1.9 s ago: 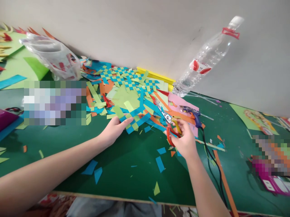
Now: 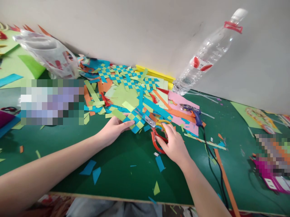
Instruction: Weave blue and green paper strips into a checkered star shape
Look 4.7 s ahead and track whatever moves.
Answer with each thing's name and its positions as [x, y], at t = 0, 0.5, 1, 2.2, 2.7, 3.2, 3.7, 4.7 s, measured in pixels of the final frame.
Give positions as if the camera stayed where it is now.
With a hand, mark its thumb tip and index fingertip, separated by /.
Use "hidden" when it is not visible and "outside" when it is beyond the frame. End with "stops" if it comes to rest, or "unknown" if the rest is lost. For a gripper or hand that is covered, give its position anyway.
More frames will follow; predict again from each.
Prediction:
blue and green woven paper piece: [135, 119] [135, 117] [136, 118] [138, 130] [135, 124] [137, 125] [138, 132] [136, 122]
scissors with red and yellow handles: [157, 127] [162, 123] [160, 125] [157, 131] [160, 128] [166, 124] [164, 124] [165, 122]
left hand: [135, 122]/[136, 118] [135, 121]/[135, 118] [135, 121]/[136, 117] [138, 128]/[135, 129] [135, 120]/[136, 120] [135, 128]/[134, 126] [135, 132]/[135, 135] [137, 124]/[136, 118]
right hand: [158, 136]/[159, 124] [162, 131]/[167, 122] [160, 134]/[165, 124] [155, 139]/[162, 127] [156, 138]/[165, 125] [162, 132]/[171, 123] [160, 132]/[169, 123] [172, 126]/[173, 119]

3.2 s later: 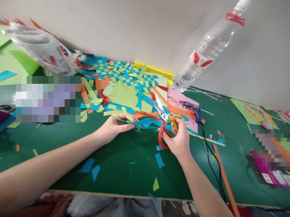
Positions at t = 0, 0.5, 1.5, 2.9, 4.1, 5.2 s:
blue and green woven paper piece: [136, 122] [137, 129] [135, 120] [136, 129] [136, 125] [137, 123]
left hand: [134, 126]/[133, 123] [134, 130]/[133, 132] [136, 122]/[135, 115] [140, 131]/[140, 121] unknown
right hand: [161, 129]/[171, 120] [159, 129]/[168, 120] [171, 123]/[172, 116] [146, 127]/[148, 116] [151, 123]/[156, 120] [149, 124]/[151, 120]

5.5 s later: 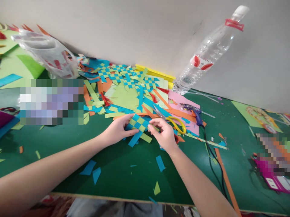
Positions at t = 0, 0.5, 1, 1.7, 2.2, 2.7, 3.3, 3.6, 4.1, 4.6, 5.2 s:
blue and green woven paper piece: [138, 125] [138, 126] [138, 126] [138, 126] [137, 131] [136, 131] [137, 133] stops
left hand: [140, 130]/[139, 123] [140, 131]/[141, 121] [140, 133]/[141, 118] [139, 129]/[141, 117] [138, 125]/[137, 122] [138, 125]/[138, 122] [138, 126]/[138, 125] [138, 125]/[139, 124] [138, 126]/[139, 125] stops
right hand: [150, 126]/[150, 124] [150, 126]/[150, 124] [150, 126]/[150, 124] [150, 126]/[150, 124] [147, 130]/[147, 127] [147, 130]/[146, 132] stops

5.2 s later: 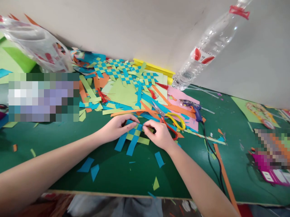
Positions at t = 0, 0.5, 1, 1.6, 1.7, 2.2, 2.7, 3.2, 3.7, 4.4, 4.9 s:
blue and green woven paper piece: [135, 131] [135, 130] [136, 128] [136, 127] [136, 125] [137, 126] [137, 125] [134, 122] [133, 120] [131, 115] [132, 116]
scissors with red and yellow handles: [165, 117] [165, 117] [165, 117] [165, 117] [165, 117] [164, 118] [165, 118] [170, 115] [169, 115] [162, 121] [162, 122]
left hand: [136, 123]/[137, 123] [136, 120]/[137, 119] [136, 119]/[136, 118] [135, 117]/[132, 121] [134, 117]/[131, 121] [135, 117]/[132, 122] [135, 117]/[132, 121] [132, 113]/[130, 116] [130, 111]/[128, 114] [125, 107]/[124, 107] [126, 108]/[125, 108]
right hand: [144, 128]/[143, 129] [146, 126]/[145, 129] [147, 125]/[146, 129] [164, 119]/[164, 112] [174, 119]/[174, 112] [164, 124]/[171, 115] [166, 123]/[170, 116] [168, 125]/[175, 115] [165, 125]/[173, 115] [162, 129]/[166, 119] [161, 130]/[164, 121]

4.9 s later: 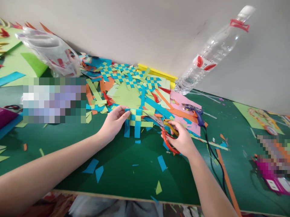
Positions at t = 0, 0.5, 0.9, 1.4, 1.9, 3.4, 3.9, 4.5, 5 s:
blue and green woven paper piece: [136, 119] [136, 118] [135, 118] [134, 116] [131, 115] [132, 115] [130, 112] stops
left hand: [131, 112]/[130, 111] [131, 112]/[129, 111] [131, 111]/[130, 111] [129, 109]/[128, 110] [126, 108]/[124, 108] [126, 108]/[125, 109] [124, 107]/[122, 106] stops

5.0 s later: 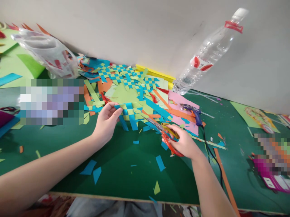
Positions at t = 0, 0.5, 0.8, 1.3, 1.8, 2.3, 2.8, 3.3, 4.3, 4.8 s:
scissors with red and yellow handles: [164, 130] [163, 130] [164, 129] [172, 123] [166, 127] [164, 130] stops
right hand: [163, 138]/[163, 127] [164, 138]/[161, 130] [165, 136]/[163, 131] [169, 128]/[171, 122] [164, 136]/[165, 125] [163, 139]/[163, 129] [163, 140]/[161, 131] [165, 137]/[163, 133] [163, 142]/[163, 129] [163, 143]/[163, 131]

